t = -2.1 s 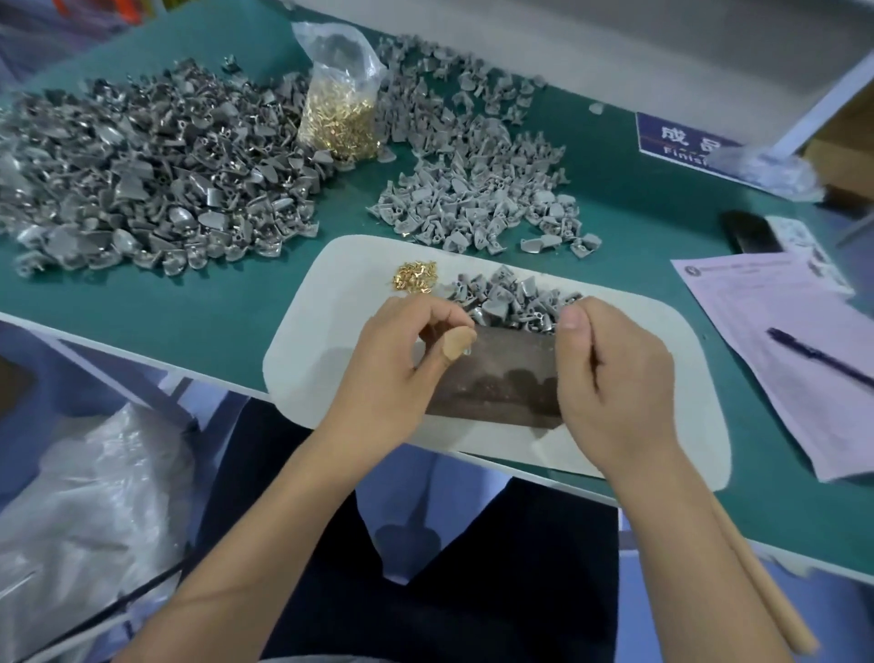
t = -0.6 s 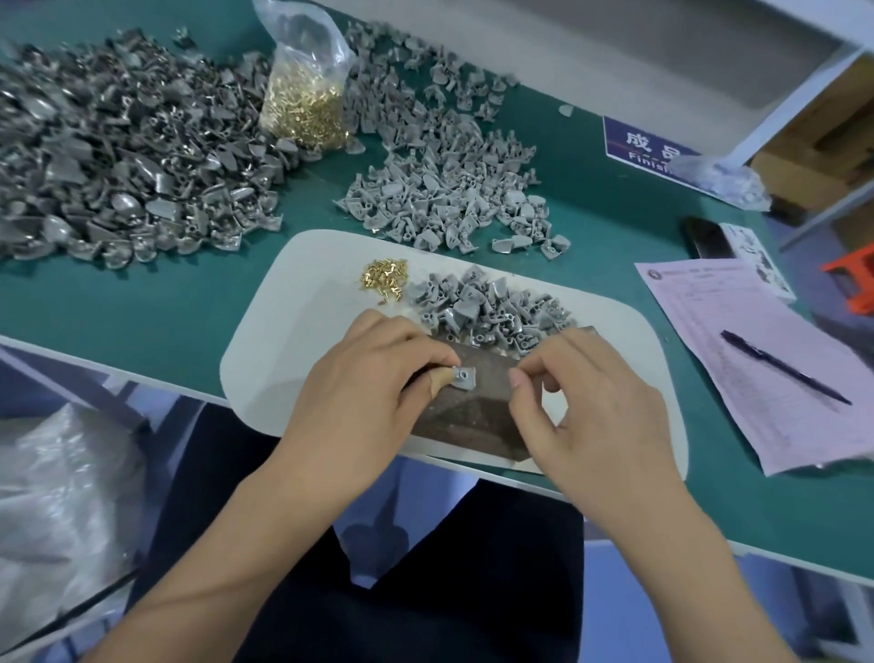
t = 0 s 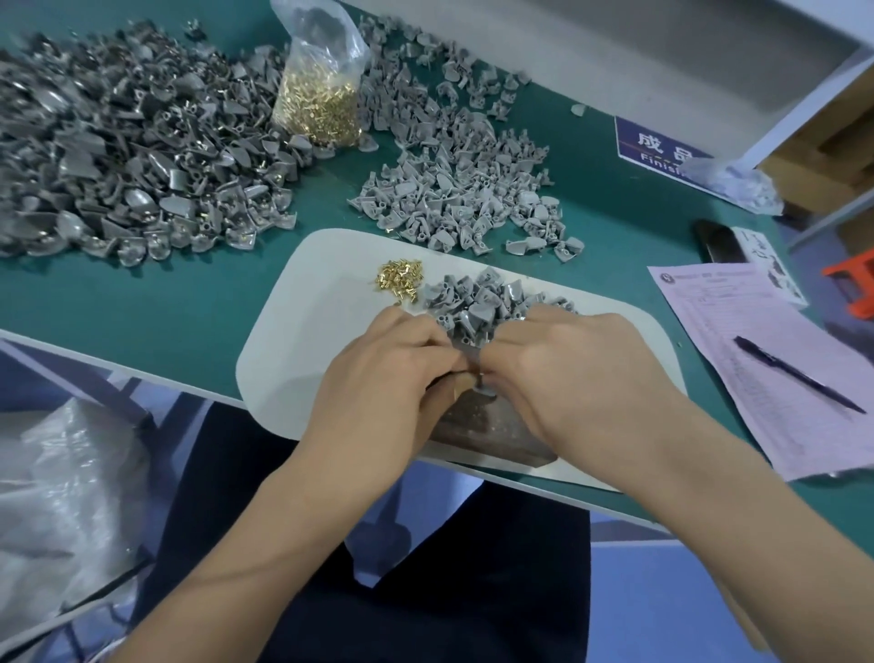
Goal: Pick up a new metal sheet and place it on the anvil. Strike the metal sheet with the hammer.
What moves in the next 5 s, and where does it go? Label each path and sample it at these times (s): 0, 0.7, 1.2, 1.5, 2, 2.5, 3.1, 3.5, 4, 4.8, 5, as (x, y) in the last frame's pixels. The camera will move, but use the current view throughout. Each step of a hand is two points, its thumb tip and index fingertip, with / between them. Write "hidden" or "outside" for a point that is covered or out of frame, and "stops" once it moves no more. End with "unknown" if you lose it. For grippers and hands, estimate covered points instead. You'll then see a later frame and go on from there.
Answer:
wooden-handled hammer: (737, 612) (737, 612) (737, 612) (737, 612) (737, 612) (737, 612) (737, 612) (737, 612) (639, 382) (588, 373) (555, 390)
right hand: (492, 382)/(499, 383) (483, 388)/(478, 386) (481, 377)/(478, 381) (481, 370)/(490, 387) (472, 371)/(471, 378) (491, 383)/(491, 387) (499, 378)/(507, 392) (492, 382)/(491, 385) (652, 400)/(645, 397) (596, 402)/(570, 352) (574, 420)/(558, 365)

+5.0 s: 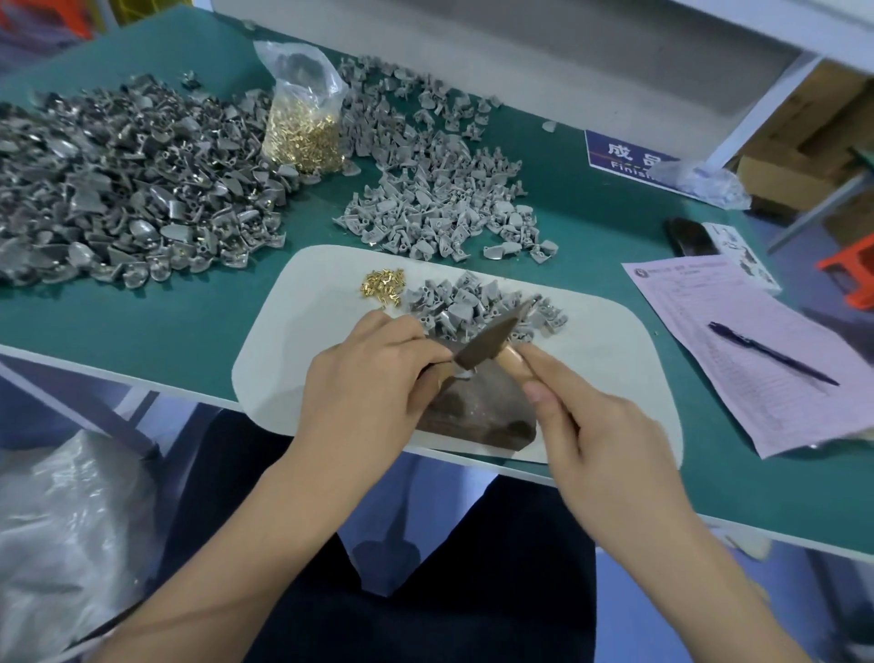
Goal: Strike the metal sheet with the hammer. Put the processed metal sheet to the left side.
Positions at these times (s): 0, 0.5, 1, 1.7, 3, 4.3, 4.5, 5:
wooden-handled hammer: (509, 358) (548, 314) (530, 361) (603, 402) stops
small gray metal sheet: (463, 370) (463, 367) (462, 366) (447, 344) (260, 235) hidden hidden hidden
left hand: (446, 367)/(449, 367) (444, 366)/(446, 371) (449, 366)/(447, 369) (424, 354)/(431, 344) (230, 282)/(241, 270) (455, 266)/(454, 293) (455, 264)/(458, 287) (442, 314)/(407, 330)
right hand: (536, 390)/(518, 342) (567, 353)/(550, 308) (552, 383)/(535, 338) (472, 345)/(470, 327) (275, 221)/(270, 236) (455, 298)/(458, 267) (457, 287)/(464, 268) (518, 262)/(511, 268)

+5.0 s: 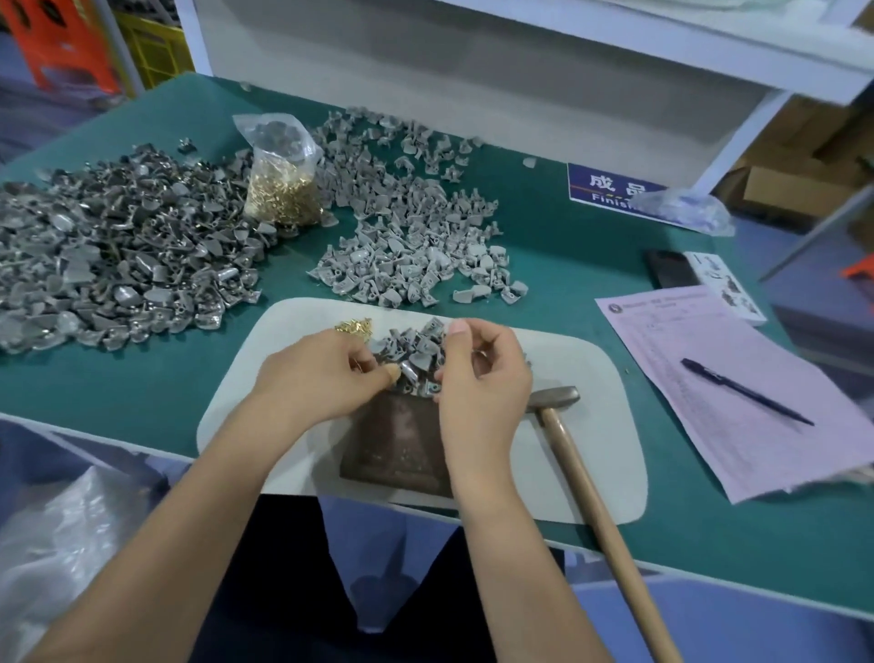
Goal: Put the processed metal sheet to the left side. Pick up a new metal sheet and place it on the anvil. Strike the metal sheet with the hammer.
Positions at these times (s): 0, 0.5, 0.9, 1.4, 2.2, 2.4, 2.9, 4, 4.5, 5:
wooden-handled hammer: (569, 458) (569, 458) (569, 458) (569, 458) (569, 458) (569, 458) (569, 458) (554, 422) (489, 419) (457, 415)
small gray metal sheet: (407, 372) (417, 407) (428, 436) (446, 442) (424, 434) stops
left hand: (400, 365)/(368, 380) (406, 413)/(410, 408) (404, 432)/(411, 430) (446, 443)/(438, 438) (412, 449)/(418, 429) (409, 446)/(416, 430) (414, 440)/(422, 428) (424, 436)/(424, 427) stops
right hand: (460, 320)/(455, 325) (524, 360)/(515, 371) (469, 420)/(466, 423) (491, 421)/(486, 425) (433, 437)/(430, 436) (428, 435)/(428, 439) (439, 432)/(433, 436) (550, 434)/(573, 432) (493, 433)/(489, 412) (477, 428)/(471, 406)

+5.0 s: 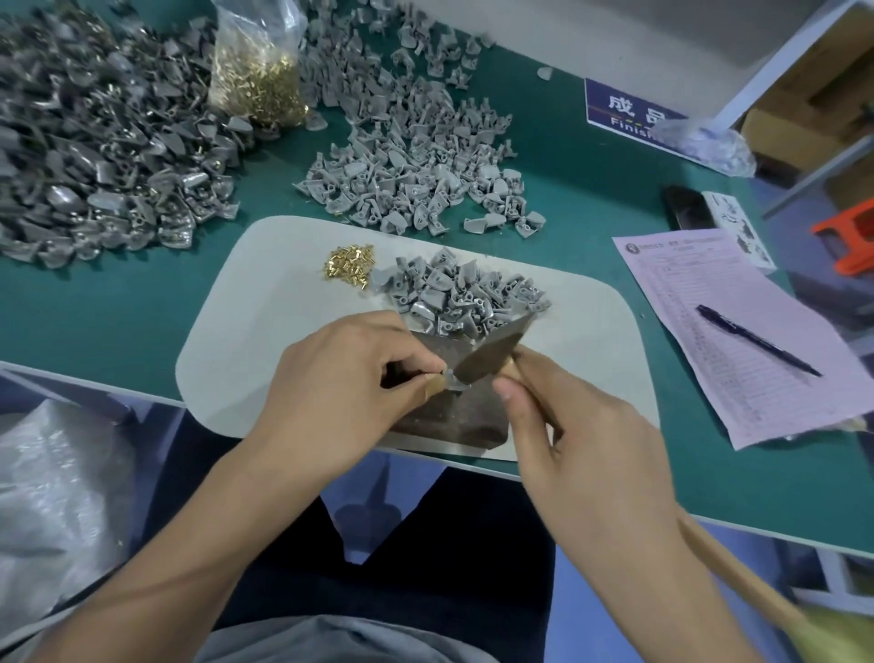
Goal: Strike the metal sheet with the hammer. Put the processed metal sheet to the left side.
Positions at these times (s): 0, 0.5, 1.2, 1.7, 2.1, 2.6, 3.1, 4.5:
wooden-handled hammer: (505, 361) (525, 350) (532, 368) (585, 422) stops
small gray metal sheet: (453, 380) (456, 380) (431, 336) (258, 336) (187, 269) (182, 238) stops
left hand: (448, 376)/(444, 372) (446, 375)/(443, 369) (416, 347)/(421, 349) (249, 349)/(246, 333) (182, 282)/(175, 262) (203, 301)/(208, 287) (394, 275)/(404, 315) (477, 301)/(447, 342)
right hand: (518, 375)/(507, 351) (524, 370)/(522, 356) (546, 370)/(540, 346) (264, 328)/(261, 334) (187, 251)/(198, 257) (298, 213)/(292, 223) (520, 278)/(481, 321) (526, 355)/(508, 339)

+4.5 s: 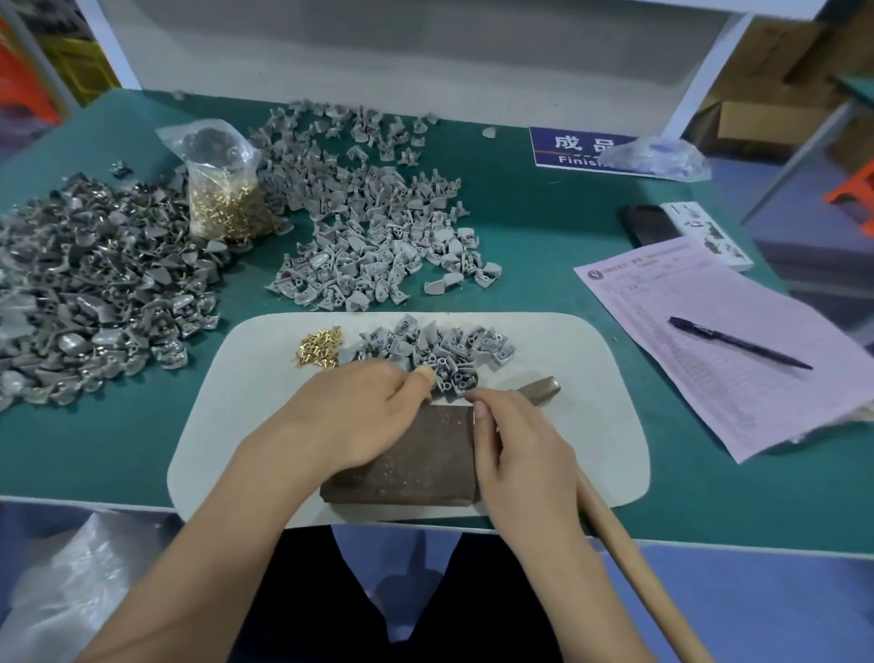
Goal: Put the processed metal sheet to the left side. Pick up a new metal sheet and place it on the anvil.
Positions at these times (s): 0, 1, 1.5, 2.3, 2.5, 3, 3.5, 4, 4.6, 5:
small gray metal sheet: (436, 379) (251, 372) (270, 376) (223, 371) (221, 367) (238, 372) (262, 375) (303, 441) (287, 418) (312, 399)
dark metal anvil block: (407, 455) (373, 432) (380, 467) (391, 452) stops
left hand: (427, 366)/(415, 405) (255, 367)/(277, 355) (273, 376)/(282, 349) (191, 362)/(265, 383) (192, 359)/(261, 373) (212, 359)/(264, 357) (249, 367)/(266, 371) (291, 439)/(309, 418) (273, 419)/(286, 402) (296, 395)/(309, 383)
right hand: (486, 407)/(470, 394) (379, 363)/(388, 359) (399, 406)/(434, 419) (298, 380)/(302, 385) (304, 365)/(317, 332) (313, 349)/(316, 344) (322, 356)/(314, 352) (322, 333)/(327, 340) (319, 342)/(325, 343) (339, 337)/(327, 327)

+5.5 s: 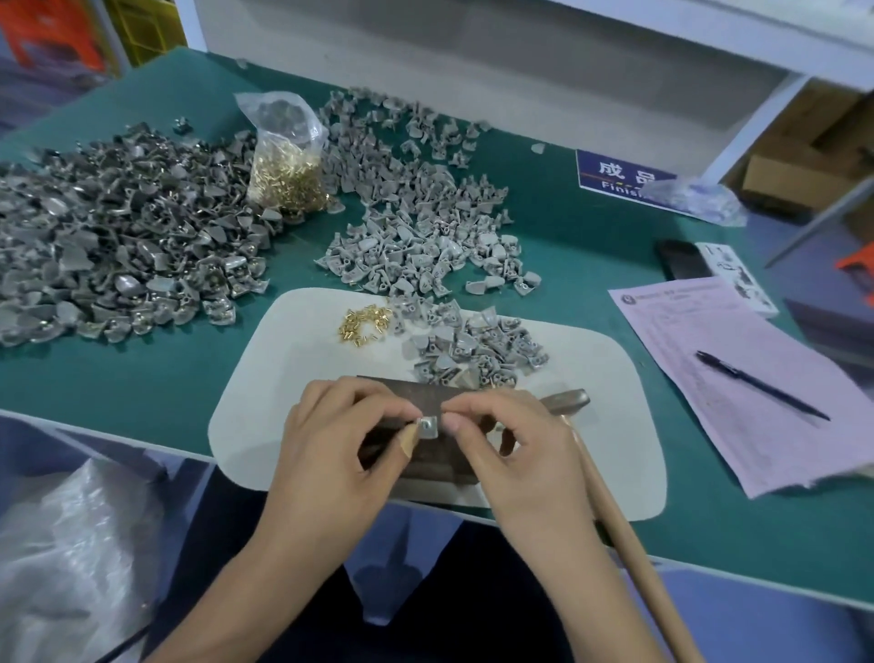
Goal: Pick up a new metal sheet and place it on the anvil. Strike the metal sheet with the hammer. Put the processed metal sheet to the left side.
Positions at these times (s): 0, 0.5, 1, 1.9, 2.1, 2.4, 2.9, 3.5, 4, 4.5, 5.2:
wooden-handled hammer: (591, 472) (591, 472) (591, 472) (591, 472) (591, 472) (591, 472) (560, 422) (509, 396) (497, 384) (485, 390) (558, 445)
small gray metal sheet: (427, 428) (422, 419) (424, 406) (428, 407) (426, 408) (425, 406) (435, 407) stops
left hand: (414, 429)/(419, 417) (413, 417)/(414, 409) (417, 406)/(419, 397) (420, 408)/(421, 398) (419, 411)/(422, 400) (426, 408)/(421, 394) (419, 413)/(419, 405) (420, 404)/(422, 404) stops
right hand: (452, 416)/(447, 409) (423, 409)/(419, 412) (431, 401)/(427, 404) (442, 408)/(432, 410) (434, 402)/(436, 417) (437, 396)/(440, 413) (554, 421)/(577, 428) (512, 410)/(497, 403) (505, 398)/(495, 384) (487, 408)/(480, 387) (568, 479)/(564, 431)

